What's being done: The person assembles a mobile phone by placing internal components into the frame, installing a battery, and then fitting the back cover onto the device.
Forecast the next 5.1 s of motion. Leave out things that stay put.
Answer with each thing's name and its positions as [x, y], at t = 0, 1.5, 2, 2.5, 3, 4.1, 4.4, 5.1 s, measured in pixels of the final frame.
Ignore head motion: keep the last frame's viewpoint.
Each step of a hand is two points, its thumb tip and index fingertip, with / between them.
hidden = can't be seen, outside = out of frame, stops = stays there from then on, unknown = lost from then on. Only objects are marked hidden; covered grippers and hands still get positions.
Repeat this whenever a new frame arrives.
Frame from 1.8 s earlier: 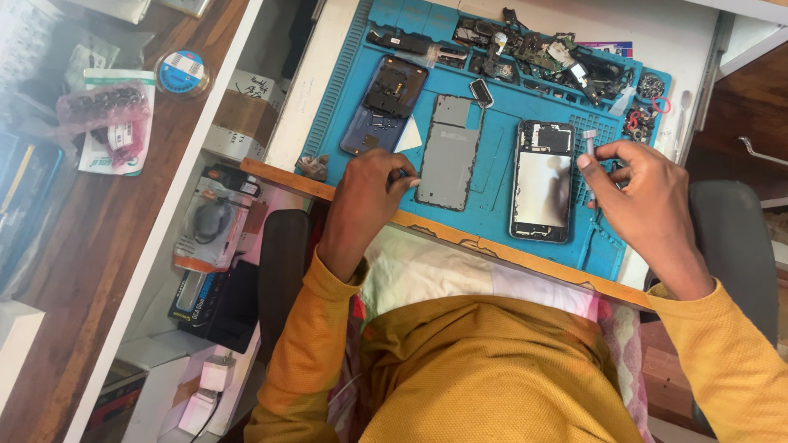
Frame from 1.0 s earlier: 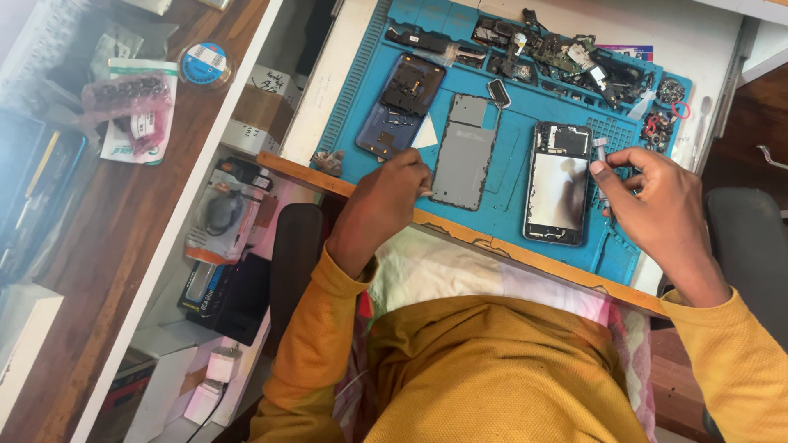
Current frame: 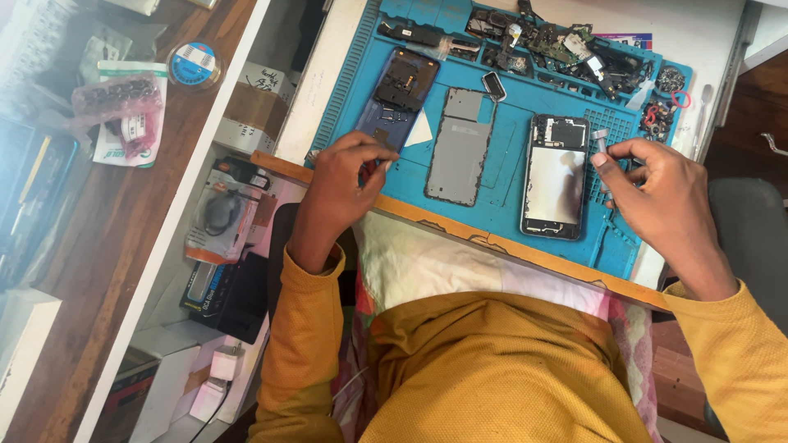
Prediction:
light blue phone back cover with grey inside: [459, 146] [488, 138] [407, 54] [387, 59] [403, 81] [457, 92] [473, 83] [549, 138]
small camera lens cover: [494, 86] [494, 86] [511, 98] [576, 93] [540, 131] stops
silver precision screwdriver: [605, 166] [618, 177] [608, 179] [596, 181] stops
left hand: [387, 166]/[397, 154] [484, 172]/[449, 152] [408, 106]/[424, 87] [417, 106]/[430, 101] [439, 130]/[436, 127] [446, 137]/[429, 77] [448, 143]/[455, 89] [512, 189]/[499, 127]
right hand: [597, 160]/[608, 162] [599, 163]/[628, 153] [510, 112]/[532, 103] [566, 114]/[570, 73] [537, 151]/[540, 108] [536, 145]/[546, 117] [556, 131]/[573, 107] [566, 124]/[565, 102]

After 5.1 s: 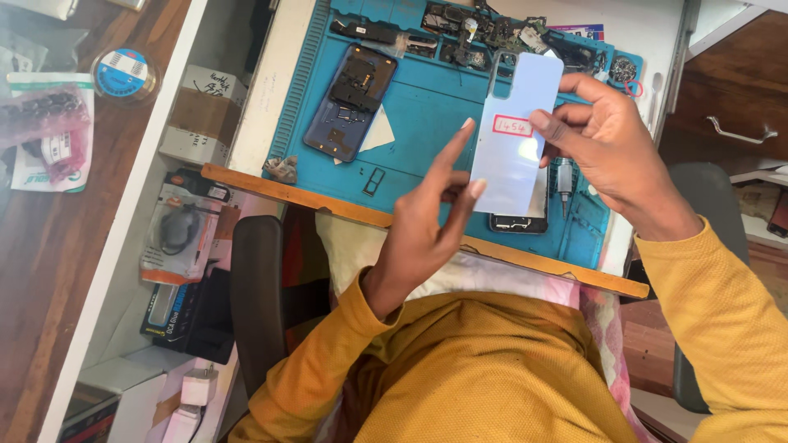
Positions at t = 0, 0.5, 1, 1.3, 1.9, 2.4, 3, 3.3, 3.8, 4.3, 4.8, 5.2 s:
light blue phone back cover with grey inside: [515, 134] [530, 163] [524, 168] [524, 168] [522, 170] [527, 166] [507, 165] [498, 160] [497, 155] [483, 147] stops
light blue phone body with black screen: [522, 219] [522, 219] [522, 219] [522, 219] [522, 219] [525, 166] [505, 165] [499, 161] [500, 155] [486, 147] stops
small camera lens cover: [507, 123] [507, 123] [507, 123] [507, 123] [507, 123] [513, 122] [496, 114] [474, 103] [483, 97] [460, 90] stops
left hand: [480, 191]/[462, 126] [490, 221]/[493, 188] [496, 226]/[500, 197] [510, 238]/[505, 214] [504, 232]/[503, 217] [503, 221]/[500, 212] [475, 190]/[476, 158] [464, 188]/[471, 160] [455, 169]/[468, 157] [447, 165]/[458, 151] [456, 166]/[462, 141] [451, 162]/[457, 138]
right hand: [531, 119]/[528, 95] [540, 154]/[539, 86] [534, 159]/[539, 102] [530, 153]/[543, 100] [524, 153]/[540, 104] [552, 116]/[547, 100] [542, 113]/[530, 92] [550, 107]/[520, 100] [554, 114]/[526, 98] [517, 180]/[510, 78] [507, 177]/[512, 87] [502, 180]/[510, 88]

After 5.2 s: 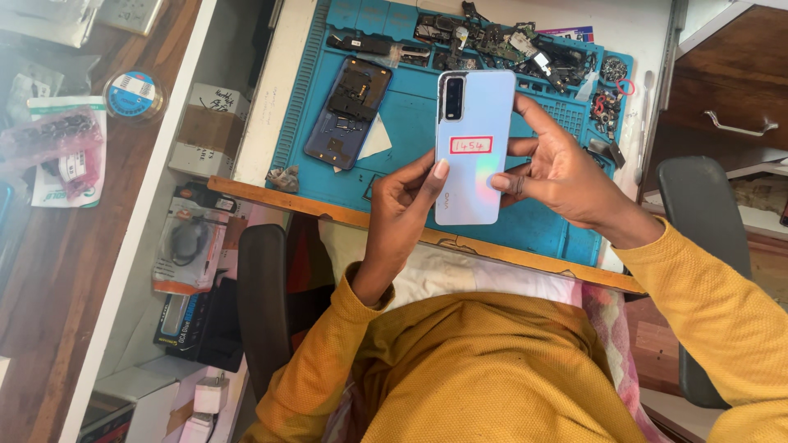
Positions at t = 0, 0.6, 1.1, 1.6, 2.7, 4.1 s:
light blue phone back cover with grey inside: [473, 148] [467, 145] [468, 144] [466, 147] [458, 148] [437, 138]
light blue phone body with black screen: [473, 148] [467, 145] [468, 144] [466, 147] [471, 149] [493, 153]
left hand: [443, 166]/[449, 143] [490, 216]/[438, 125] [481, 212]/[435, 125] [487, 206]/[435, 130] [479, 214]/[432, 112] [417, 161]/[432, 177]
right hand: [493, 182]/[497, 93] [491, 171]/[492, 98] [490, 168]/[485, 107] [498, 161]/[481, 116] [494, 188]/[491, 113] [510, 156]/[501, 114]

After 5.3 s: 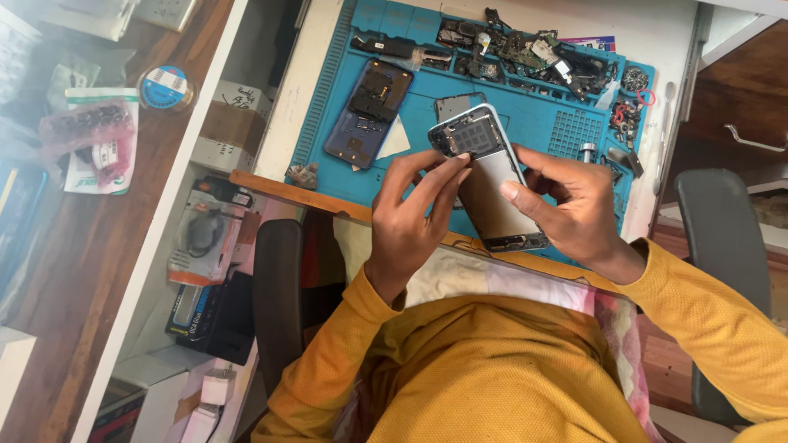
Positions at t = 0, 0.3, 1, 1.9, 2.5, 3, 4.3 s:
light blue phone body with black screen: [488, 180] [487, 185] [499, 202] [430, 162] [437, 155] [435, 158] [429, 156]
small black pry pick: [633, 164] [633, 164] [633, 164] [616, 158] [501, 177] [497, 192] [496, 192]
left hand: [463, 174]/[463, 152] [464, 173]/[456, 159] [474, 180]/[507, 184] [424, 160]/[436, 164] [465, 190]/[426, 134] [469, 191]/[424, 134] [468, 186]/[390, 134]
right hand: [508, 190]/[509, 147] [501, 194]/[505, 152] [508, 207]/[494, 210] [625, 169]/[638, 161] [512, 183]/[506, 165] [508, 201]/[509, 184] [503, 205]/[510, 195]

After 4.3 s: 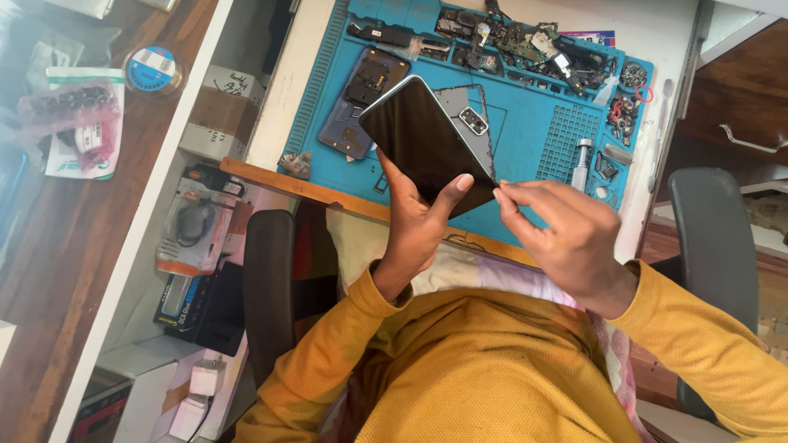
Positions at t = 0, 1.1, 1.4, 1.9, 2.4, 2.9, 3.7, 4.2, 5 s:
light blue phone body with black screen: [427, 146] [450, 158] [451, 159] [464, 168] [473, 182] [471, 183] [475, 184] [479, 181] [440, 166]
small black pry pick: [495, 186] [500, 175] [506, 174] [517, 183] [521, 201] [527, 164] [526, 177] [528, 179] [535, 191]
left hand: [466, 179]/[389, 123] [482, 198]/[431, 124] [481, 198]/[433, 128] [483, 206]/[451, 137] [493, 211]/[466, 155] [484, 195]/[472, 160] [486, 201]/[474, 169] [477, 198]/[469, 176] [451, 180]/[435, 162]
right hand: [502, 199]/[510, 189] [508, 182]/[516, 168] [509, 185]/[523, 178] [523, 192]/[526, 179] [530, 199]/[539, 197] [535, 177]/[540, 161] [526, 191]/[544, 187] [533, 189]/[544, 178] [556, 225]/[571, 207]

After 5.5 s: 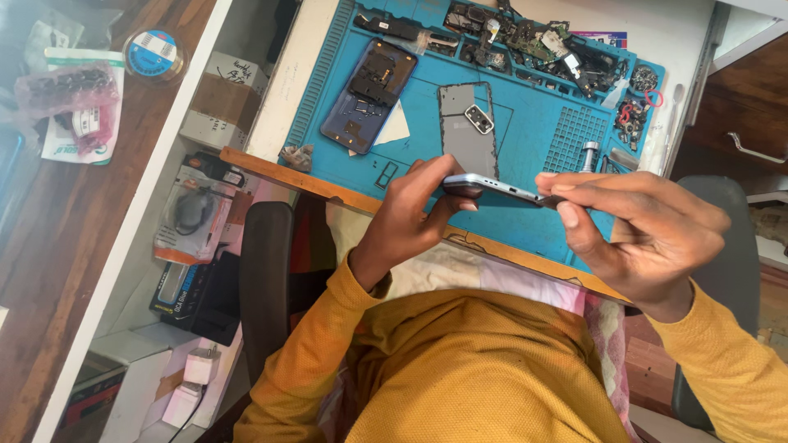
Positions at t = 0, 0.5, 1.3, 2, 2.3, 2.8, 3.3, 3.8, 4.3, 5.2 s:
light blue phone body with black screen: [490, 190] [490, 187] [493, 192] [494, 199] [494, 198] [500, 210] [523, 247] [516, 214] [512, 157] [413, 166]
small black pry pick: [549, 201] [542, 194] [539, 195] [530, 204] [526, 201] [528, 216] hidden hidden hidden [485, 199]
left hand: [475, 203]/[462, 191] [471, 202]/[454, 184] [469, 204]/[456, 189] [479, 211]/[469, 196] [480, 212]/[469, 197] [479, 220]/[478, 206] [476, 239]/[517, 230] [474, 216]/[475, 199] [416, 147]/[405, 108] [434, 165]/[398, 128]
right hand: [569, 197]/[568, 187] [550, 202]/[554, 186] [552, 189]/[550, 174] [543, 206]/[551, 192] [542, 217]/[548, 204] [536, 228]/[530, 223] [544, 232]/[523, 216] [595, 208]/[610, 215] [565, 201]/[624, 219] [504, 210]/[498, 193]

